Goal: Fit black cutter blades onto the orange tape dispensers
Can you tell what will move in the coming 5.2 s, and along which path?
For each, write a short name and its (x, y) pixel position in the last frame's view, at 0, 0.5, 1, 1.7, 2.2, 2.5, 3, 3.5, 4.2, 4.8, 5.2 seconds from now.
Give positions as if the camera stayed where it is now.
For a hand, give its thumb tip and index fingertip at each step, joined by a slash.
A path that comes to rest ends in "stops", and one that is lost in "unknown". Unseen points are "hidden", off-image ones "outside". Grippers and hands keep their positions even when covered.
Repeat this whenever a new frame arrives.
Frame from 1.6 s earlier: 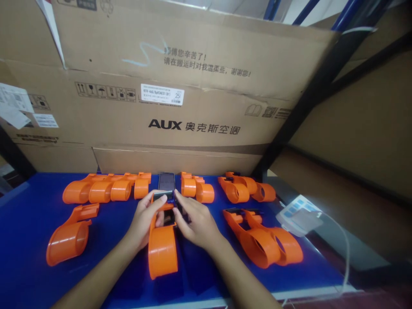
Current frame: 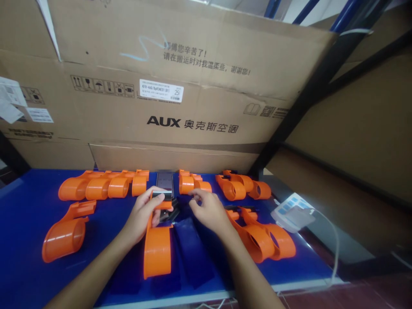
orange tape dispenser: (157, 245) (157, 244) (147, 234) (164, 251) (153, 241) (132, 226) (150, 216) (157, 200) (224, 175) (217, 185) (217, 185)
black cutter piece: (162, 196) (170, 199) (171, 204) hidden hidden hidden hidden hidden hidden hidden hidden
small metal blade: hidden hidden (153, 184) (168, 197) (181, 188) (164, 215) hidden hidden hidden hidden hidden
left hand: (165, 194)/(167, 194) (164, 192)/(166, 195) (151, 183)/(158, 189) (171, 199)/(171, 199) (161, 191)/(161, 190) (137, 177)/(142, 183) (140, 176)/(145, 180) (136, 177)/(137, 177) (147, 182)/(151, 182) (166, 195)/(166, 200) (168, 199)/(168, 205)
right hand: (193, 200)/(188, 197) (178, 203)/(172, 193) (179, 206)/(172, 200) (177, 198)/(176, 198) (190, 188)/(189, 190) (175, 205)/(172, 205) (165, 232)/(161, 197) (168, 221)/(169, 190) (224, 175)/(235, 169) (231, 188)/(237, 182) (253, 232)/(255, 222)

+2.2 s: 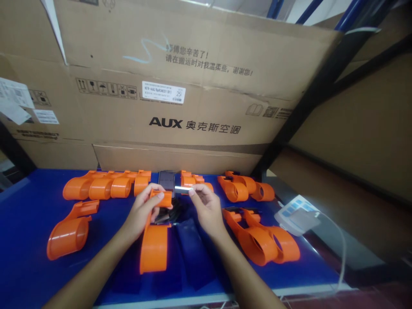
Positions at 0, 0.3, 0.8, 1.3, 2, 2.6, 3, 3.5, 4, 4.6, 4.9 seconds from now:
orange tape dispenser: (154, 241) (134, 226) (151, 216) (159, 201) (226, 176) (219, 186) stops
orange tape dispenser: (257, 242) (257, 242) (257, 242) (257, 242) (257, 242) (257, 242) (257, 242) (238, 246) (161, 234) (149, 227) (156, 228)
black cutter piece: hidden hidden hidden hidden hidden hidden hidden hidden (170, 176) (160, 179) (161, 184)
small metal blade: (183, 189) (166, 215) hidden hidden hidden hidden hidden hidden hidden hidden hidden
left hand: (163, 191)/(163, 190) (139, 177)/(143, 183) (142, 176)/(147, 180) (138, 177)/(139, 177) (148, 182)/(153, 182) (168, 196)/(167, 201) (170, 200)/(169, 205) (171, 202)/(170, 208) (162, 194)/(171, 182) (154, 185)/(162, 190) (161, 188)/(164, 191)
right hand: (192, 189)/(191, 191) (177, 205)/(174, 205) (166, 232)/(163, 198) (169, 221)/(171, 190) (226, 176)/(238, 170) (233, 189)/(239, 183) (256, 234)/(258, 225) (245, 230)/(239, 228) (195, 214)/(182, 204) (173, 186)/(172, 180) (170, 192)/(169, 183)

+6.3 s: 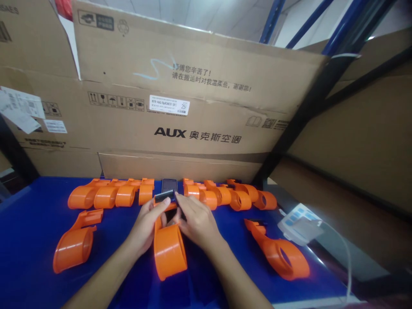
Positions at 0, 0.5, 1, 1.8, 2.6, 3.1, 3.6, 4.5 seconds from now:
orange tape dispenser: (169, 246) (165, 247) (157, 260) (162, 257) (163, 253) (152, 244) (156, 246) (169, 256)
black cutter piece: (164, 197) (164, 198) (170, 206) (171, 204) (177, 204) (177, 212) (175, 215) hidden
small metal blade: hidden hidden hidden hidden hidden (161, 191) (164, 193) (175, 202)
left hand: (171, 199)/(168, 203) (169, 199)/(167, 207) (171, 202)/(174, 213) (172, 202)/(174, 209) (170, 198)/(174, 208) (154, 189)/(167, 203) (161, 192)/(169, 205) (177, 205)/(180, 209)
right hand: (181, 208)/(173, 192) (180, 210)/(174, 196) (188, 207)/(182, 205) (201, 202)/(198, 206) (187, 209)/(181, 201) (186, 214)/(178, 209) (183, 215)/(176, 211) (181, 202)/(180, 204)

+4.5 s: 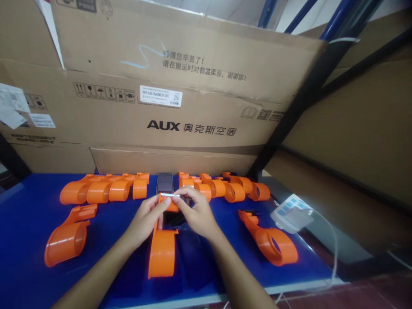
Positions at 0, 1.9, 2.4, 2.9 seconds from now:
orange tape dispenser: (162, 247) (125, 218) (95, 241) (93, 236)
orange tape dispenser: (234, 191) (234, 191) (232, 189) (236, 174)
left hand: (170, 198)/(174, 202) (124, 236)/(130, 201) (92, 253)/(110, 221) unknown
right hand: (174, 195)/(173, 196) (190, 194)/(185, 187) (231, 188)/(236, 183) (237, 178)/(235, 176)

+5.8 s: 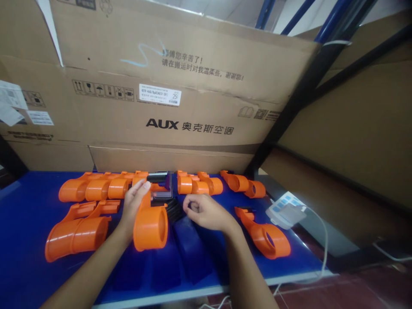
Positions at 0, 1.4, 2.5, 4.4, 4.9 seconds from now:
orange tape dispenser: (151, 223) (162, 234) (157, 242) (153, 239) (165, 237)
black cutter piece: (157, 178) (158, 190) (163, 193) hidden hidden
small metal blade: hidden hidden hidden (164, 189) (175, 189)
left hand: (151, 181)/(152, 183) (164, 187)/(164, 191) (165, 188)/(166, 196) (158, 181)/(163, 191) (172, 197)/(171, 188)
right hand: (187, 209)/(186, 213) (176, 202)/(169, 186) (196, 187)/(195, 195) (178, 195)/(172, 191) (179, 190)/(179, 193)

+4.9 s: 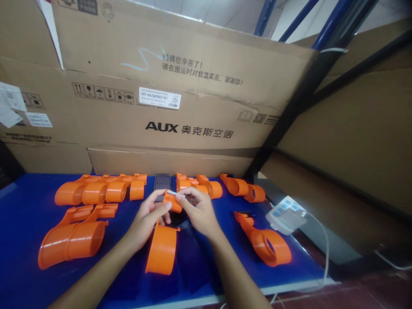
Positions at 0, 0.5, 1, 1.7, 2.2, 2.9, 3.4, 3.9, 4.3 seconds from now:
orange tape dispenser: (162, 244) (137, 225) (128, 213) (161, 207) (110, 239) (103, 235) stops
orange tape dispenser: (269, 245) (269, 245) (269, 245) (269, 245) (269, 245) (269, 245) (269, 245) (255, 241) (168, 193)
small metal blade: (173, 193) (185, 188) hidden hidden hidden hidden hidden hidden hidden
left hand: (171, 202)/(170, 192) (146, 184)/(148, 177) (133, 175)/(137, 175) (148, 195)/(149, 171) (104, 260)/(124, 222) (118, 244)/(130, 212) (172, 203)/(173, 201) (170, 201)/(173, 203) (155, 186)/(163, 180)
right hand: (178, 194)/(178, 197) (187, 189)/(185, 189) (166, 203)/(161, 200) (164, 231)/(167, 187) (177, 220)/(173, 187) (217, 189)/(220, 178) (234, 187)/(233, 183) (250, 226)/(244, 223) (166, 197)/(163, 197)

